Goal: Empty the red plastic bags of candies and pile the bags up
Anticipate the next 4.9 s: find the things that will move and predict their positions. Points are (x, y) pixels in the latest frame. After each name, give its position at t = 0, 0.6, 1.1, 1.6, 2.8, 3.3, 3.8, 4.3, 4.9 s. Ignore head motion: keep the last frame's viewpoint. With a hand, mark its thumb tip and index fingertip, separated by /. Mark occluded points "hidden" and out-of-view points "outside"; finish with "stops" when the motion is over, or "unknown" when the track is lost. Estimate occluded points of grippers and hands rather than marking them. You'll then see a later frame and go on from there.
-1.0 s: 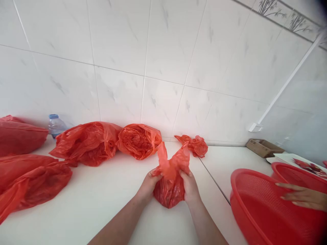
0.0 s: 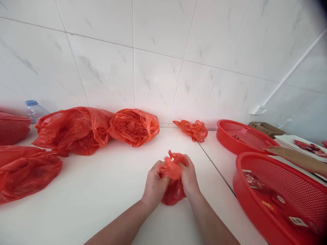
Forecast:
red plastic bag: (173, 180) (172, 179) (166, 194) (174, 193) (174, 189) (175, 186) (175, 186) (176, 186) (186, 187)
left hand: (173, 173)/(169, 167) (157, 158)/(155, 158) (164, 164)/(156, 169) (176, 176)/(170, 157) (168, 164)/(175, 161) (165, 168)/(163, 171) (162, 170)/(163, 174) (148, 213)/(150, 218) (185, 207)/(185, 168)
right hand: (176, 159)/(177, 161) (191, 153)/(190, 161) (160, 180)/(161, 158) (169, 162)/(169, 166) (173, 168)/(169, 165) (174, 167)/(173, 161) (182, 160)/(177, 161) (194, 161)/(192, 159) (194, 158)/(192, 159)

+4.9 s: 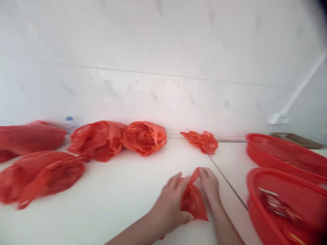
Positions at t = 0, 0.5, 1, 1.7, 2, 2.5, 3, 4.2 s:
red plastic bag: (193, 200) (137, 199) (50, 203) stops
red plastic bag: hidden hidden hidden (206, 140) (204, 132) (165, 179) (177, 165) (176, 183)
left hand: (191, 221)/(190, 179) (118, 208)/(133, 195) (119, 193)/(122, 175) (170, 187)/(172, 173) (168, 183)/(170, 169) (153, 162)/(155, 164) (161, 170)/(168, 169) (157, 169)/(160, 173)

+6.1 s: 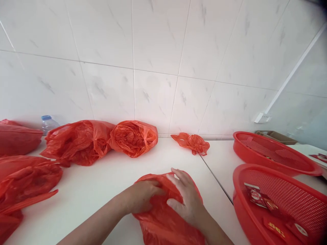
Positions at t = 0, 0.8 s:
red plastic bag: (166, 214) (169, 200)
left hand: (154, 199)/(165, 200) (148, 211)/(153, 194)
right hand: (169, 198)/(168, 177) (183, 179)/(182, 170)

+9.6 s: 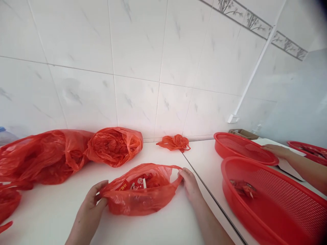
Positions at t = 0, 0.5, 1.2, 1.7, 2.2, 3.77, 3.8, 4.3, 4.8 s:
red plastic bag: (142, 191) (142, 192) (147, 180) (146, 183) (146, 194) (148, 181) (148, 180) (153, 187) (151, 204)
left hand: (108, 195)/(107, 181) (115, 194)/(105, 186) (108, 174)/(106, 166) (106, 164)/(114, 155) (106, 209)/(112, 209) (128, 190)/(124, 169) (131, 187)/(128, 166) (140, 173)/(145, 173) (144, 180)/(139, 192)
right hand: (179, 169)/(182, 176) (180, 168)/(181, 178) (185, 149)/(184, 148) (183, 142)/(183, 143) (177, 153)/(178, 160) (166, 179)/(161, 163) (163, 178)/(158, 162) (168, 167)/(164, 168) (155, 179)/(144, 187)

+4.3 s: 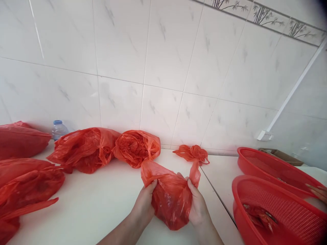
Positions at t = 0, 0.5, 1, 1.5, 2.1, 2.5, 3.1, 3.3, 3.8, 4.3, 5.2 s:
red plastic bag: (171, 196) (169, 215) (172, 219) (171, 217) (174, 222) (177, 220) (186, 215) (189, 216) (174, 217) (64, 198) hidden
left hand: (159, 179)/(163, 179) (163, 187)/(158, 198) (175, 200)/(172, 189) (165, 183)/(171, 202) (174, 200)/(176, 197) (167, 204)/(177, 203) outside outside/(198, 242) (169, 222)/(174, 211) (68, 205)/(74, 185) (164, 214)/(165, 193)
right hand: (188, 179)/(184, 178) (176, 188)/(163, 194) (170, 187)/(170, 200) (177, 186)/(166, 191) (174, 199)/(171, 195) (177, 198)/(171, 189) (188, 186)/(190, 186) (193, 182)/(191, 183) (192, 184)/(191, 184) (190, 185)/(189, 184) (195, 167)/(201, 160)

